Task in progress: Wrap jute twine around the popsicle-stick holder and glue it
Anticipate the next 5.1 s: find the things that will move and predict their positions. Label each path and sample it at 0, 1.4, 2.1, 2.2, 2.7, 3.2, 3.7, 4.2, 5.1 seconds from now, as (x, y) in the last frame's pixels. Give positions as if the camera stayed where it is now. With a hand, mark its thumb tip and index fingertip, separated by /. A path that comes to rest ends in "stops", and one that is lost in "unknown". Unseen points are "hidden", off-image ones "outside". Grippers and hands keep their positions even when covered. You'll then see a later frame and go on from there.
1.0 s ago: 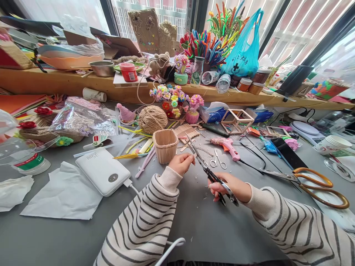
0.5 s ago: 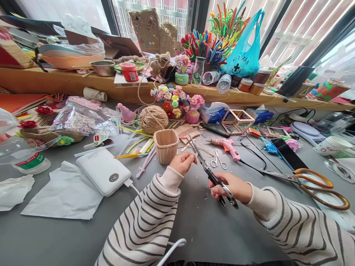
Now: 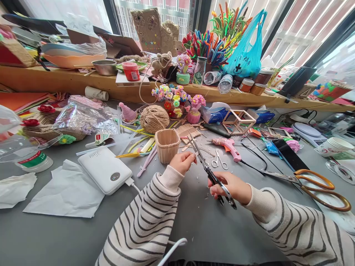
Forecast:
black-handled scissors: (210, 174) (202, 173) stops
wooden popsicle stick: (195, 154) (191, 155) (191, 155) (191, 155) (187, 152) (187, 159) (184, 163) (184, 159) (184, 155)
left hand: (199, 154)/(196, 163) (196, 153)/(194, 163) (195, 154)/(194, 163) (194, 152)/(193, 162) (196, 156)/(197, 153) (203, 164)/(202, 160) (199, 164)/(204, 159) (199, 159)/(201, 158) (197, 153)/(195, 156)
right hand: (209, 192)/(211, 187) (214, 155)/(213, 158) (212, 153)/(211, 158) (213, 152)/(211, 156) (205, 158)/(202, 160) (205, 163)/(202, 165) (205, 164)/(202, 168) (204, 157)/(200, 162) (201, 152)/(201, 155)

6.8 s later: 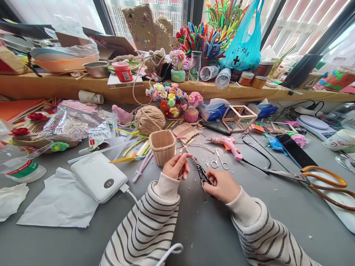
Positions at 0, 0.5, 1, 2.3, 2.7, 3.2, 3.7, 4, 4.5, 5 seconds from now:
black-handled scissors: (201, 171) (210, 171) (210, 171) (210, 178) (212, 177) (211, 177) (210, 177) (208, 178) (206, 180) (206, 185)
wooden popsicle stick: (183, 156) (185, 150) (186, 146) (186, 147) (190, 150) (189, 151) (186, 151) (179, 154) (176, 160) (177, 163)
left hand: (188, 155)/(192, 156) (186, 152)/(191, 159) (187, 152)/(194, 156) (185, 152)/(192, 160) (189, 154)/(193, 164) (189, 155)/(192, 167) (185, 154)/(191, 158) (182, 151)/(188, 153) (187, 148)/(191, 163) (188, 151)/(189, 169)
right hand: (203, 185)/(207, 183) (222, 189)/(210, 186) (222, 196)/(208, 185) (219, 203)/(209, 192) (219, 199)/(209, 191) (219, 199)/(207, 190) (215, 198)/(207, 191) (212, 200)/(204, 191) (215, 205)/(202, 194) (213, 217)/(204, 201)

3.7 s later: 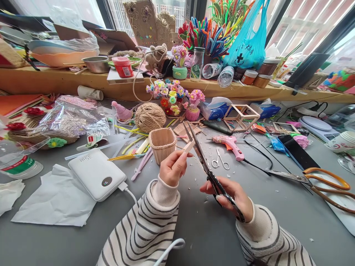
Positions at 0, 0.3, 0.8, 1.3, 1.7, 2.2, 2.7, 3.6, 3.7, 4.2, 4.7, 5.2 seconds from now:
black-handled scissors: (211, 177) (209, 178) (207, 180) (207, 185) (208, 184) (206, 180) (206, 180) (206, 176) (207, 176) (207, 180) (211, 185) (210, 185)
wooden popsicle stick: (187, 150) (180, 153) (176, 159) (177, 162) stops
left hand: (186, 153)/(192, 157) (184, 150)/(189, 152) (188, 146)/(192, 162) (189, 149)/(190, 168) stops
right hand: (216, 199)/(208, 191) (213, 201)/(204, 191) (216, 206)/(202, 194) (213, 218)/(204, 202) (214, 206)/(208, 202) (216, 201)/(208, 198) (212, 200)/(207, 199) (215, 192)/(210, 197) (215, 192)/(211, 198) (221, 199)/(210, 203) (219, 205)/(212, 210) (214, 203)/(210, 209)

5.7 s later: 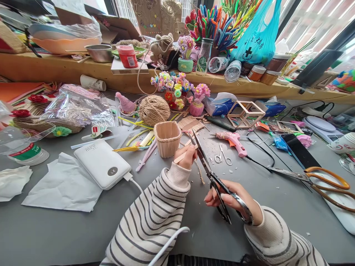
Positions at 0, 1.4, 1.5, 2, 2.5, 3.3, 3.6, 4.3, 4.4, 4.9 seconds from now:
right hand: (220, 195)/(211, 200) (220, 197)/(216, 198) (219, 198)/(216, 198) (221, 198)/(215, 198) (216, 202)/(216, 199) (215, 199)/(213, 197) (219, 200)/(210, 194) (219, 198)/(210, 195) (222, 198)/(210, 198) (226, 205)/(216, 207)

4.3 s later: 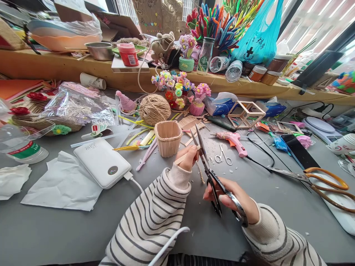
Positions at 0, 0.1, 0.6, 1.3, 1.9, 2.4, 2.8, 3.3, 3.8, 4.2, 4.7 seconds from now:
right hand: (219, 198)/(210, 195) (223, 198)/(211, 198) (227, 204)/(217, 206) (224, 202)/(215, 206) (219, 201)/(211, 201) (213, 205)/(204, 196) (212, 199)/(210, 198) (220, 196)/(209, 196) (215, 197)/(214, 197) (217, 193)/(213, 195) (212, 200)/(213, 198)

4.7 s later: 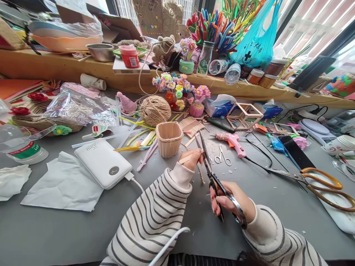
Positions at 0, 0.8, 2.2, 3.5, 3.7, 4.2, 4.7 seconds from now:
left hand: (200, 149)/(199, 165) (199, 150)/(198, 164) (197, 147)/(197, 162) (195, 147)/(195, 163) (196, 147)/(193, 163) stops
right hand: (213, 199)/(213, 197) (212, 195)/(211, 194) (217, 187)/(212, 191) (210, 200)/(214, 197) (212, 197)/(212, 196) (208, 199)/(213, 196) (210, 194)/(209, 190)

